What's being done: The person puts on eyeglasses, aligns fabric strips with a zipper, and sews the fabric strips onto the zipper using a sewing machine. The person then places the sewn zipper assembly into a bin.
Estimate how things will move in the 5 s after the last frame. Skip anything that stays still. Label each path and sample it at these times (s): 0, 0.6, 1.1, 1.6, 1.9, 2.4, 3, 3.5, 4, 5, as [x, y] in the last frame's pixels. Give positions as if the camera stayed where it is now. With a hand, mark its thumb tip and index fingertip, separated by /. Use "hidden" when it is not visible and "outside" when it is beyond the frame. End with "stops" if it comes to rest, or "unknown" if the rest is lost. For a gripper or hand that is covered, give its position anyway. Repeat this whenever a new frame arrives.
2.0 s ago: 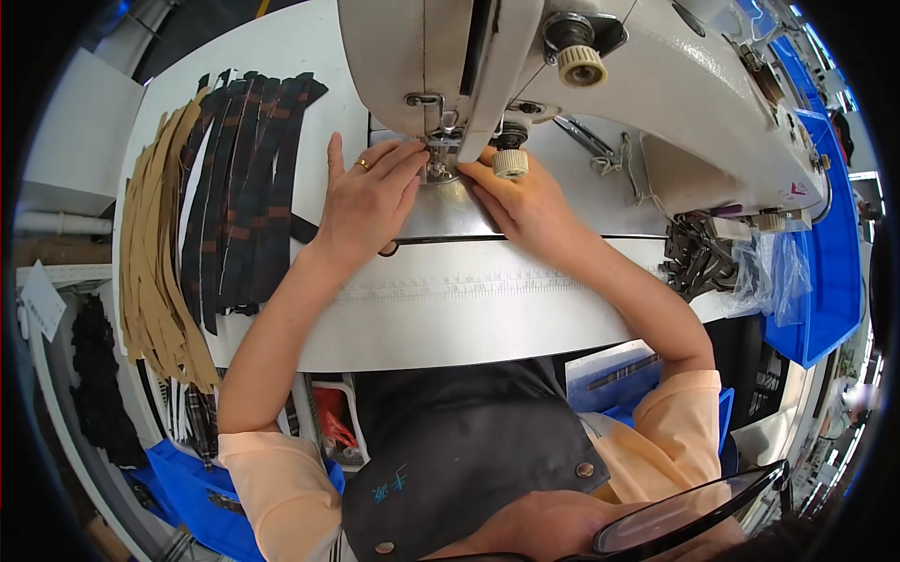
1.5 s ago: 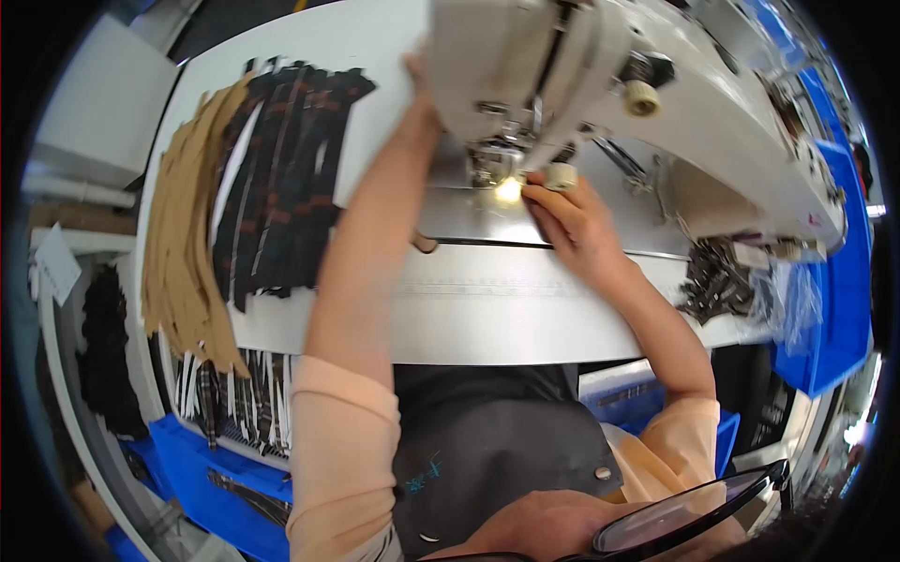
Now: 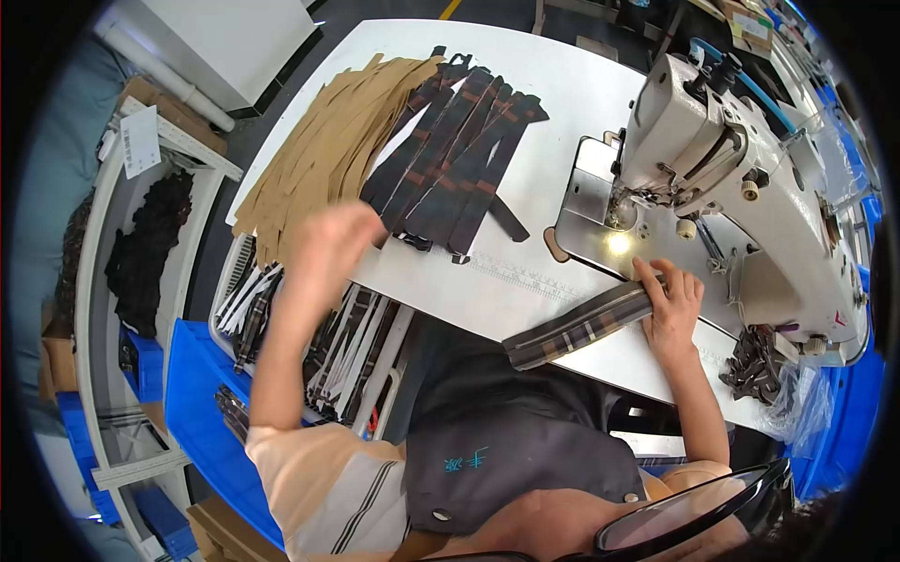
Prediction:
zipper with plaid fabric edge: [584, 325] [600, 360] [605, 350] [606, 348] [610, 348] [610, 340] [617, 329] [625, 321] [606, 300] [603, 299]
tan fabric strip: hidden hidden hidden hidden [351, 162] [550, 308] [572, 316] [583, 297] stops
left hand: [375, 227]/[371, 221] [356, 106]/[354, 115] [379, 99]/[364, 95] [380, 103]/[364, 102] [381, 103]/[370, 99] [521, 351]/[542, 318] [562, 309]/[591, 268] [596, 255]/[615, 223] [587, 243]/[601, 226] [591, 243]/[603, 226]
right hand: [646, 298]/[638, 261] [642, 292]/[637, 259] [642, 290]/[635, 262] [642, 291]/[636, 262] [642, 291]/[636, 263] [625, 310]/[617, 281] [639, 300]/[644, 269] [655, 289]/[655, 271] [631, 263]/[626, 244] [612, 261]/[617, 234]

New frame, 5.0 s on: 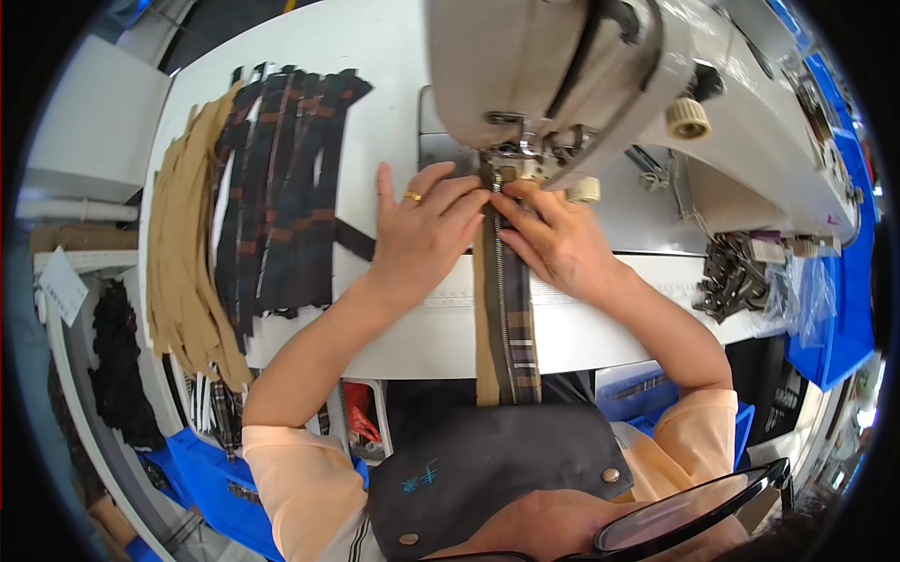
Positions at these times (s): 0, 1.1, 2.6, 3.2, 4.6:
dark plaid fabric strip: hidden [300, 192] [429, 367] [474, 293] [479, 287]
left hand: [472, 221]/[479, 196] [322, 100]/[307, 100] [412, 330]/[447, 289] [464, 217]/[484, 198] [467, 214]/[486, 197]

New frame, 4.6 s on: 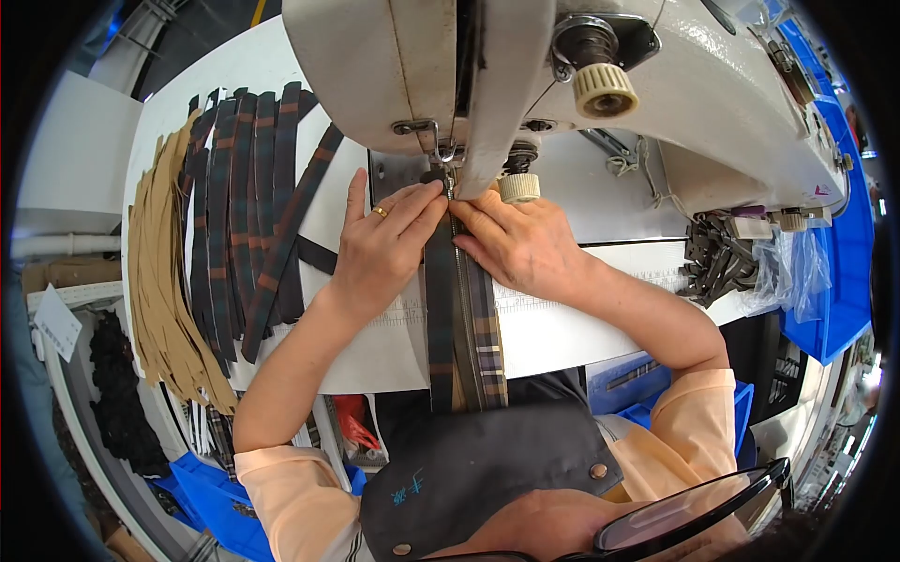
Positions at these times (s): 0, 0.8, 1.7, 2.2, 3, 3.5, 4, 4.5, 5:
tan fabric strip: [456, 330] hidden hidden hidden hidden [438, 327] [434, 320] [444, 323] [447, 290]
dark plaid fabric strip: [440, 295] [444, 300] [444, 299] [447, 297] [445, 289] [449, 288] [448, 287] [460, 300] [422, 289]
left hand: [421, 221]/[438, 202] [422, 229]/[444, 199] [421, 222]/[444, 190] [422, 226]/[444, 198] [411, 228]/[446, 199] [415, 222]/[445, 192] [417, 226]/[441, 193] [437, 234]/[450, 216] [432, 383]/[447, 373]
right hand: [465, 245]/[461, 208] [467, 241]/[465, 200] [463, 230]/[474, 202] [466, 230]/[473, 200] [469, 216]/[475, 197] [474, 207]/[475, 191] [485, 196]/[455, 161] [493, 207]/[484, 191] [493, 401]/[477, 388]

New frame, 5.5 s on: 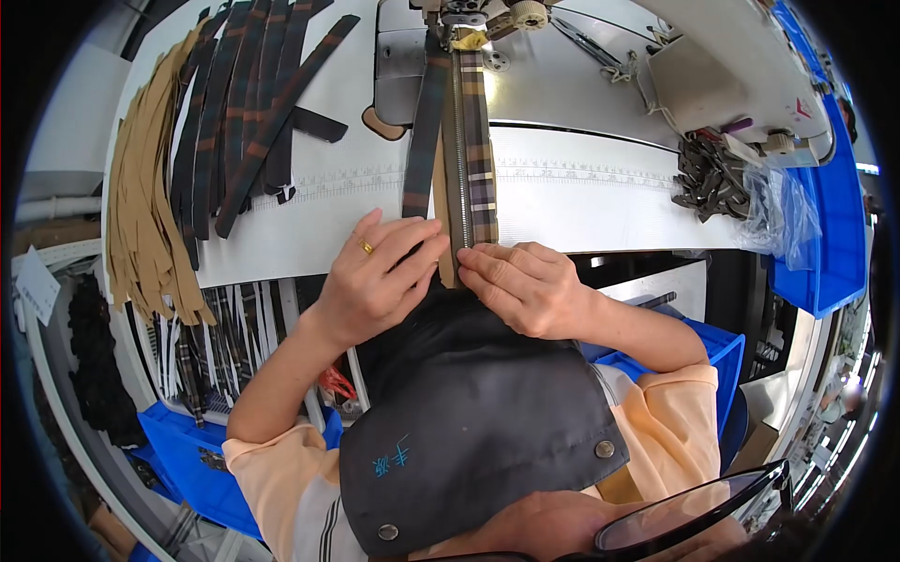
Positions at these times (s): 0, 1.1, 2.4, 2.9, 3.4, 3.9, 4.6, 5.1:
zipper with plaid fabric edge: [471, 162] [476, 169] [479, 161] [478, 141] [474, 127] [474, 101] [468, 62] [463, 45]
dark plaid fabric strip: [422, 152] [446, 165] [447, 154] [446, 151] [445, 143] [447, 118] [443, 82] [439, 64]
left hand: [424, 267]/[438, 240] [445, 265]/[455, 247] [443, 257]/[452, 247] [441, 116]/[434, 80] [431, 104]/[427, 72] [434, 101]/[433, 72] [434, 95]/[441, 66] [428, 85]/[436, 63]
right hand: [488, 287]/[474, 269] [502, 280]/[473, 255] [480, 291]/[478, 279] [479, 291]/[478, 278] [483, 284]/[476, 270] [483, 235]/[478, 220] [472, 152]/[470, 138] [468, 106]/[464, 92]

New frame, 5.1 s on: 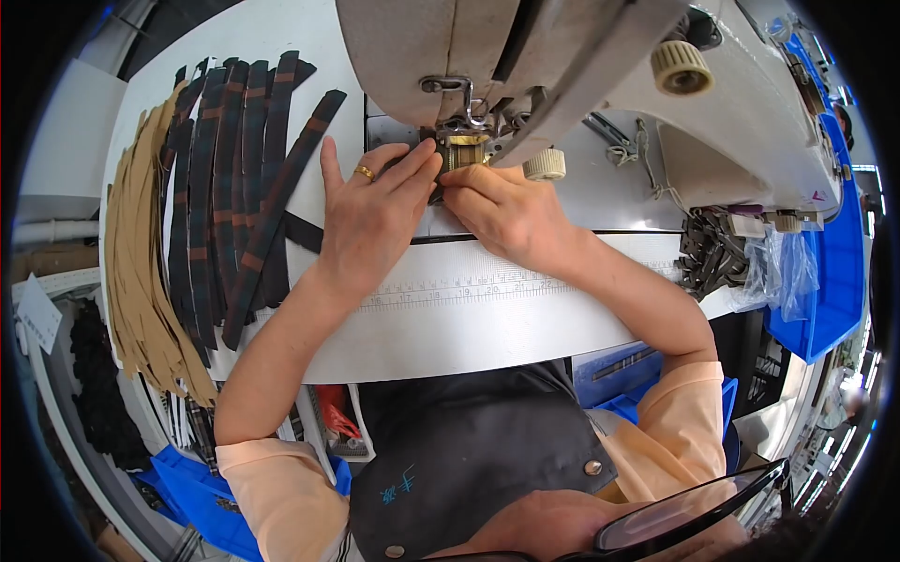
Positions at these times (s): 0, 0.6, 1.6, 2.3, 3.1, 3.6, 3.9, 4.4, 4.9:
zipper with plaid fabric edge: [461, 155] hidden hidden [203, 170] [257, 426] [270, 521] [257, 518] stops
tan fabric strip: hidden hidden hidden [190, 177] [245, 445] hidden hidden hidden hidden
left hand: [424, 189]/[431, 164] [420, 181]/[427, 154] [345, 116]/[370, 88] [170, 129]/[189, 103] [261, 454]/[303, 430] [262, 525]/[267, 527] [250, 469]/[244, 465] [261, 400]/[260, 398] [223, 446]/[224, 441]
right hand: [467, 217]/[462, 203] [474, 194]/[461, 169] [524, 209]/[520, 192] [527, 184]/[516, 170] [468, 230]/[448, 211] [464, 233]/[447, 215] [464, 232]/[447, 213] [251, 274]/[234, 270] [143, 247]/[144, 246]

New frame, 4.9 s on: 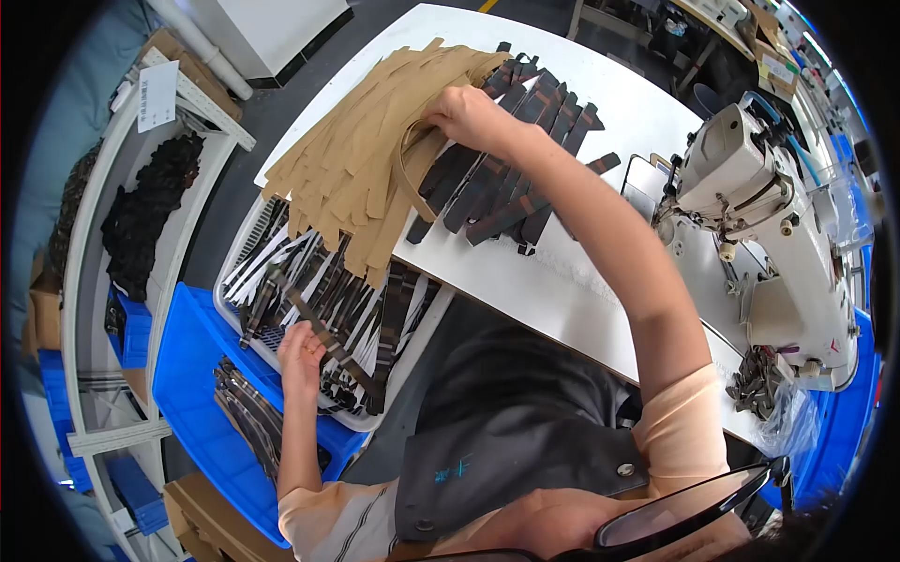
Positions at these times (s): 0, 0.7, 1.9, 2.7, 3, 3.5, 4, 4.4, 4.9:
tan fabric strip: [401, 166] [617, 313] [613, 296] [613, 296] [603, 308] [610, 315] stops
brown and white plaid strip: [326, 337] [538, 252] [612, 235] [564, 313] stops
plain dark zipper: hidden hidden [756, 388] [675, 343] [664, 328] [664, 326] [664, 307] [652, 302] [647, 302]
left hand: [305, 323]/[308, 320] [548, 223]/[544, 225] [629, 275]/[639, 263] [638, 416]/[631, 420] [637, 271]/[638, 243] [645, 276]/[657, 247] [639, 266]/[654, 247] [640, 253]/[651, 243] [638, 255]/[654, 240]
right hand: [432, 121]/[426, 121] [641, 322]/[638, 303] [762, 390]/[769, 380] [676, 339]/[685, 315] [662, 336]/[678, 302] [687, 304]/[691, 282] [679, 282]/[685, 264] [665, 275]/[668, 262] [660, 277]/[662, 261]

